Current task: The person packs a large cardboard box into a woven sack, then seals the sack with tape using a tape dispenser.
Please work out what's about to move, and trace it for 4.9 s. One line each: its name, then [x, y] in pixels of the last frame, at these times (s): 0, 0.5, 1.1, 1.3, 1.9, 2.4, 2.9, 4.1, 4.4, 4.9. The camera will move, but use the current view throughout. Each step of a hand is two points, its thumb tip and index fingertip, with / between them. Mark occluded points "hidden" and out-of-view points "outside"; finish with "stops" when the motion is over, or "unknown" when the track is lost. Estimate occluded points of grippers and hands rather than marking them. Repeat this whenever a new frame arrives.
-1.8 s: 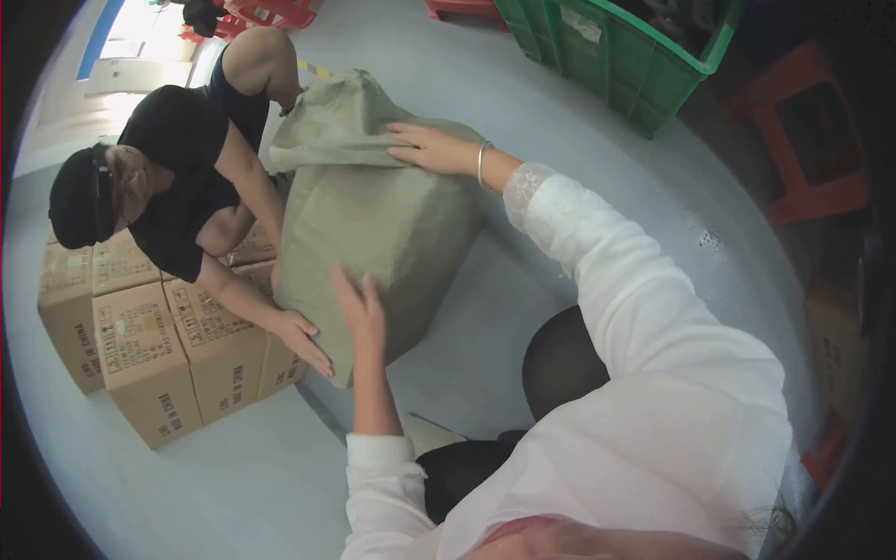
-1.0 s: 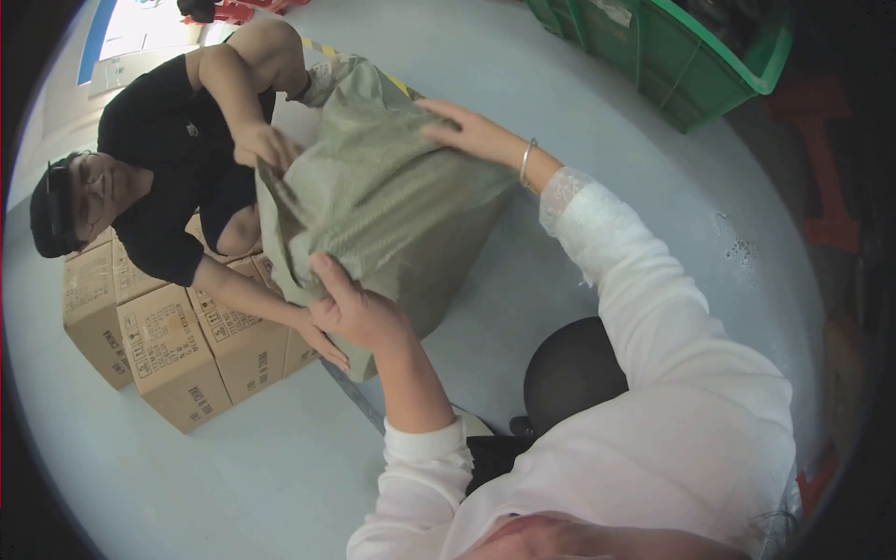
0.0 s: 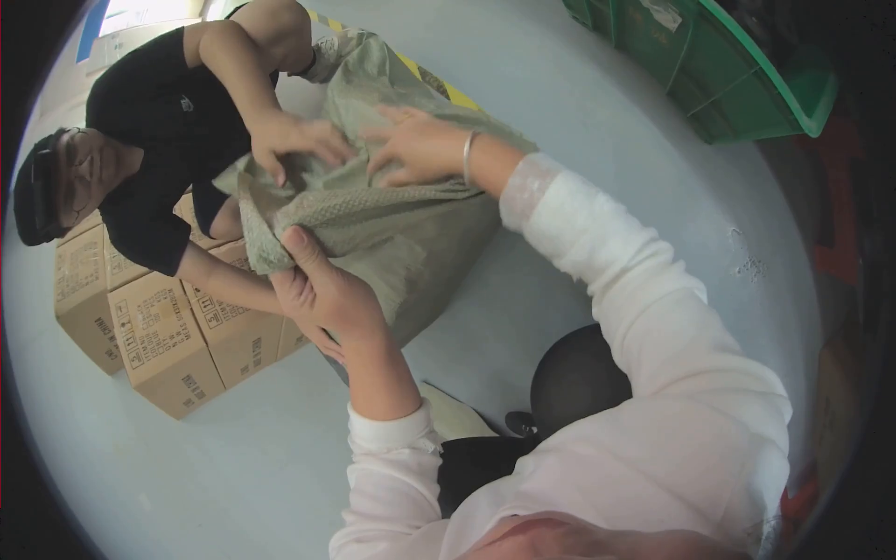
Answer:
green woven sack with box inside: [392, 224] [385, 214] [397, 210] [342, 231] [399, 255] [408, 262] [424, 248] [418, 224] [422, 216] [448, 207]
left hand: [284, 231]/[304, 232] [297, 105]/[304, 149] [354, 65]/[370, 66] [351, 84]/[363, 70] [390, 301]/[363, 282] [373, 322]/[348, 307] [369, 315]/[346, 299] [354, 316]/[335, 301] [353, 316]/[334, 301] [365, 293]/[336, 280]
right hand: [375, 170]/[370, 168] [358, 139]/[353, 131] [393, 162]/[378, 138] [397, 173]/[392, 130] [412, 132]/[438, 105] [438, 120]/[462, 104] [476, 246]/[451, 216] [513, 177]/[517, 192] [480, 202]/[512, 186] [518, 132]/[510, 125]

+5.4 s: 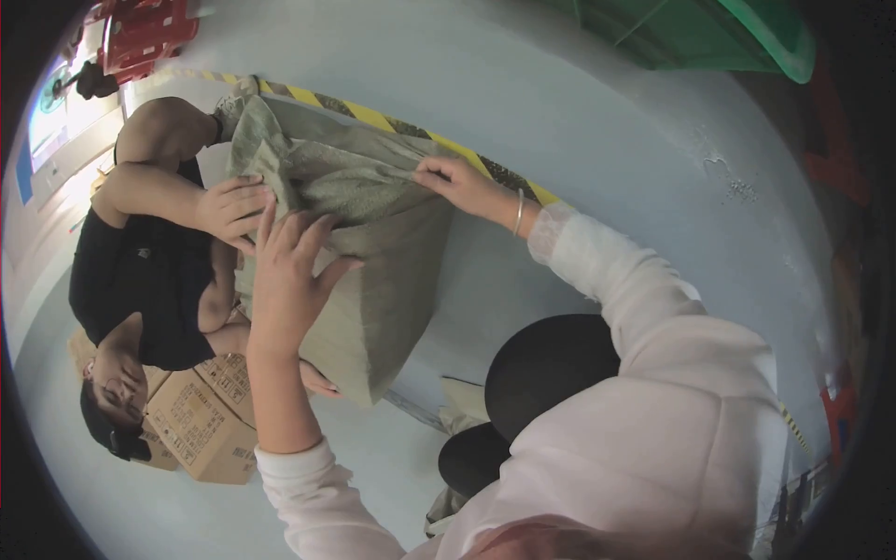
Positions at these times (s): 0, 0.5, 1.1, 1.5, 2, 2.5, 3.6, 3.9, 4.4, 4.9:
green woven sack with box inside: [350, 249] [355, 254] [339, 255] [342, 244] [352, 238] [351, 237] [344, 256] [324, 281] [322, 285] [349, 317]
left hand: [360, 254]/[335, 222] [330, 220]/[327, 221] [292, 259]/[281, 232] [265, 248]/[265, 238] [283, 197]/[284, 195] [300, 172]/[305, 176] [262, 176]/[245, 167] [304, 278]/[277, 256] [334, 328]/[307, 316] [375, 405]/[356, 400]
right hand: [413, 173]/[421, 184] [340, 218]/[332, 219] [342, 204]/[341, 189] [319, 269]/[327, 248] [293, 240]/[297, 209] [429, 151]/[422, 141] [305, 254]/[324, 211] [349, 177]/[341, 146] [321, 301]/[289, 286] [305, 284]/[288, 239]

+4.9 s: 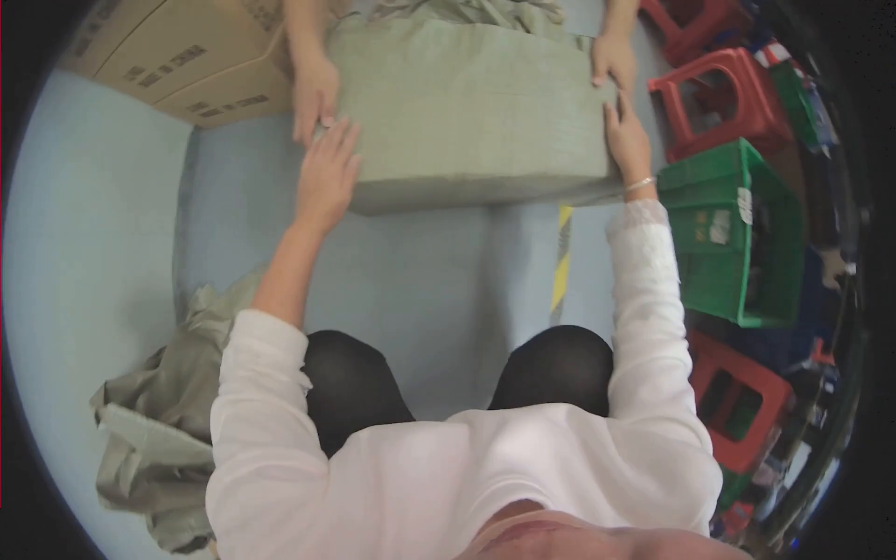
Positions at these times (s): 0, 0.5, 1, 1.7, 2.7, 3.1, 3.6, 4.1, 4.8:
green woven sack with box inside: [473, 115] [516, 107] stops
left hand: [362, 160]/[364, 130] [346, 180]/[331, 150] [311, 379]/[314, 382] unknown
right hand: [611, 106]/[624, 97] [634, 166]/[640, 143] [608, 417]/[586, 411] unknown

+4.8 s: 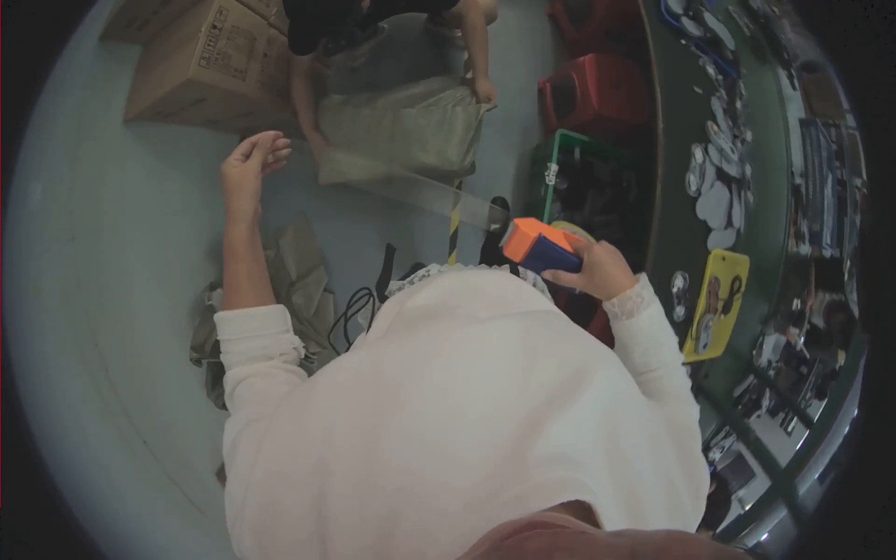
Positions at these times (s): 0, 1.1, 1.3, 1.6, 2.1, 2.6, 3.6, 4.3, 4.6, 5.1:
orange and blue tape dispenser: [542, 245] [472, 127] [471, 114] [474, 79] [492, 66] [411, 66] [403, 85] [414, 81] [419, 59] [419, 88]
left hand: [274, 137]/[283, 138] [248, 161]/[256, 164] [247, 160]/[255, 162] [254, 152]/[263, 155] [312, 169]/[320, 172] [374, 213]/[378, 211] [409, 195]/[419, 193] [406, 116]/[393, 124] [410, 116]/[393, 123] [429, 116]/[428, 107]
right hand: [548, 278]/[566, 255] [453, 123]/[483, 109] [450, 106]/[482, 94] [468, 65]/[485, 53] [481, 52]/[498, 39] [392, 74]/[400, 48] [394, 95]/[397, 75] [407, 79]/[407, 77] [417, 61]/[414, 57] [415, 90]/[415, 78]

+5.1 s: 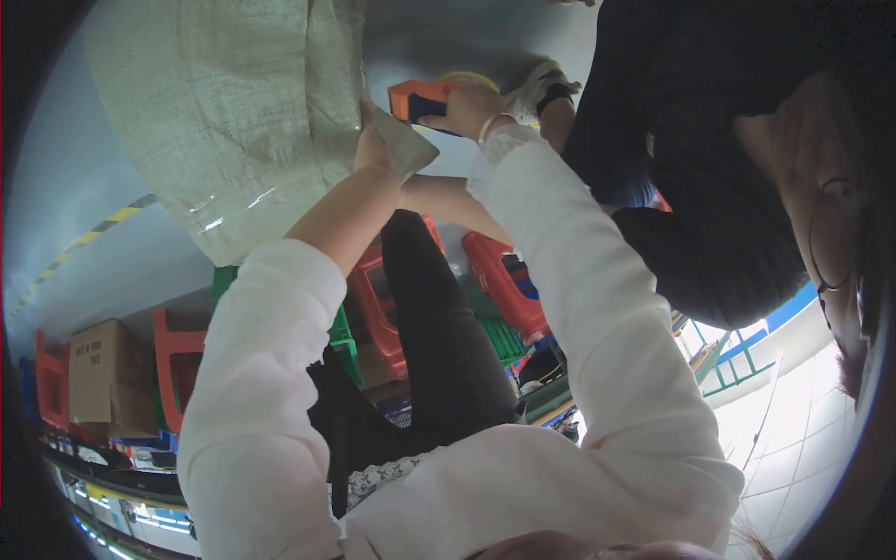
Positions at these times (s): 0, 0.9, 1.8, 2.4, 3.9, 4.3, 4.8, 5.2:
orange and blue tape dispenser: [427, 102] [422, 94] [455, 95] [425, 201] outside outside outside outside
left hand: [354, 155]/[377, 145] [399, 166]/[388, 118] [401, 146]/[369, 108] [319, 110]/[371, 118] unknown
right hand: [420, 120]/[452, 107] [407, 95]/[439, 97] [434, 110]/[430, 90] [429, 240]/[465, 210] outside outside outside outside

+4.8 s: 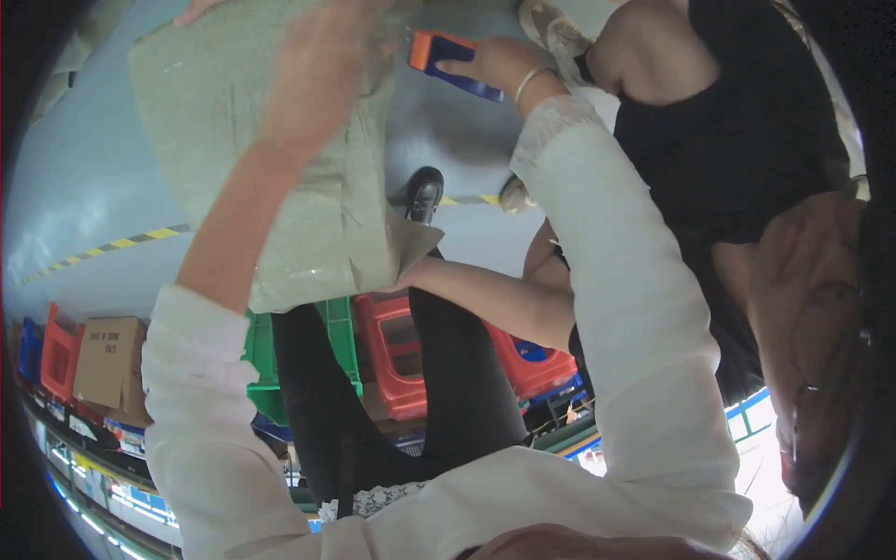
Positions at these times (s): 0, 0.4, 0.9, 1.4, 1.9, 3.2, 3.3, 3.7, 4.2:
orange and blue tape dispenser: [452, 63] [489, 75] [453, 58] [455, 83] [485, 173] [368, 270] [362, 259] [372, 230] [455, 238]
left hand: [363, 33]/outside [368, 97]/[409, 40] [405, 94]/[423, 51] [390, 89]/[388, 69] [393, 152]/[392, 122] [140, 254]/[152, 243] [157, 222]/[168, 213] [176, 196]/[173, 191] [333, 203]/[300, 164]
right hand: [436, 66]/[484, 74] [488, 90]/[500, 63] [435, 60]/[445, 64] [439, 91]/[456, 101] [490, 180]/[469, 196] [372, 296]/[413, 277] [363, 283]/[406, 265] [368, 251]/[414, 233] [453, 260]/[472, 224]

